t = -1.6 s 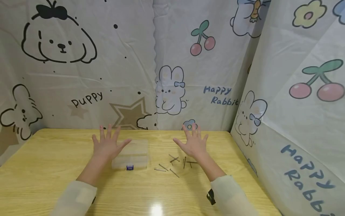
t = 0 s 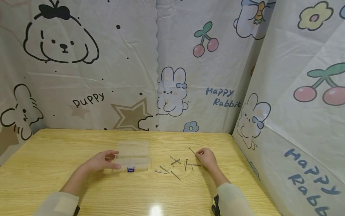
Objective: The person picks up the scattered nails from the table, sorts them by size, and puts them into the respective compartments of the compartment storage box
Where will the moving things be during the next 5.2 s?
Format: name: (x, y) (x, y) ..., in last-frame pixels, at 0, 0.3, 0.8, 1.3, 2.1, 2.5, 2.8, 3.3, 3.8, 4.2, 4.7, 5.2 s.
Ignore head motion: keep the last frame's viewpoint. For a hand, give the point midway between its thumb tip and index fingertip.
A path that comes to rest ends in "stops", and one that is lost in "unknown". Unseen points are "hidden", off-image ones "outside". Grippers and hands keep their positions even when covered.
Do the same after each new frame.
long metal nail: (192, 151) (192, 151) (188, 149) (180, 147) (167, 148) (160, 149) (152, 150) (141, 153) (130, 157) (123, 164) stops
right hand: (195, 153) (196, 154) (192, 151) (185, 149) (172, 149) (165, 150) (159, 151) (147, 153) (138, 157) (131, 163) stops

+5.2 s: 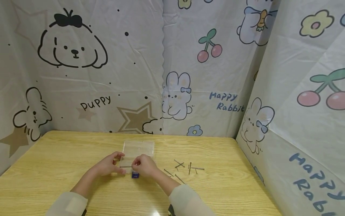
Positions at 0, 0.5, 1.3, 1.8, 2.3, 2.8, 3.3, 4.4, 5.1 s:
long metal nail: (198, 169) (198, 169) (198, 169) (198, 169) (198, 169) (198, 169) (198, 168) (198, 168) (196, 160)
right hand: (134, 165) (134, 163) (159, 158) (177, 158) (190, 161) (200, 164) (203, 167) (202, 167) (200, 160)

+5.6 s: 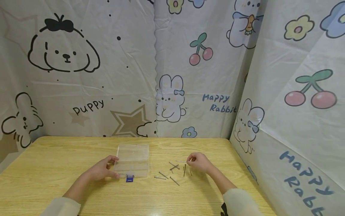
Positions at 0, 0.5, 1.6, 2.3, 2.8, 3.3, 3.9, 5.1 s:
long metal nail: (181, 161) (170, 160) (147, 162) (131, 168) (124, 169) (121, 170) (121, 170) (122, 173)
right hand: (187, 161) (176, 159) (154, 162) (139, 166) (133, 168) (130, 169) (129, 170) (143, 161)

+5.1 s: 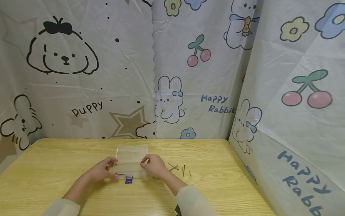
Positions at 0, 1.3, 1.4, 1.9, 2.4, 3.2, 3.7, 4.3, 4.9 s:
long metal nail: (173, 167) (173, 167) (173, 166) (173, 167) (177, 166) (180, 163) (177, 162) (172, 162) (168, 161)
right hand: (142, 162) (177, 166) (176, 166) (177, 166) (181, 165) (184, 162) (181, 161) (177, 161) (172, 160)

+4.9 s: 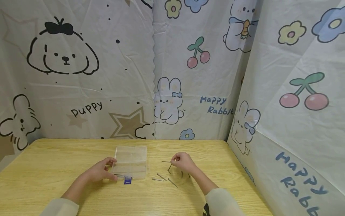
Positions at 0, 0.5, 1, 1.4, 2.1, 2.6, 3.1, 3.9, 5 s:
long metal nail: (167, 161) (161, 163) (153, 163) (145, 164) (132, 169) (120, 173) stops
right hand: (171, 161) (165, 161) (158, 161) (151, 163) (138, 168) (128, 171) (126, 171) (125, 171) (131, 166)

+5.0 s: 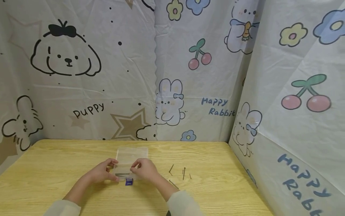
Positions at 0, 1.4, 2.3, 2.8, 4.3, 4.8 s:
long metal nail: (184, 173) (184, 173) (184, 173) (184, 174) (175, 170) (167, 168)
right hand: (132, 167) (171, 162) (185, 165) (184, 168) (179, 169) (173, 167)

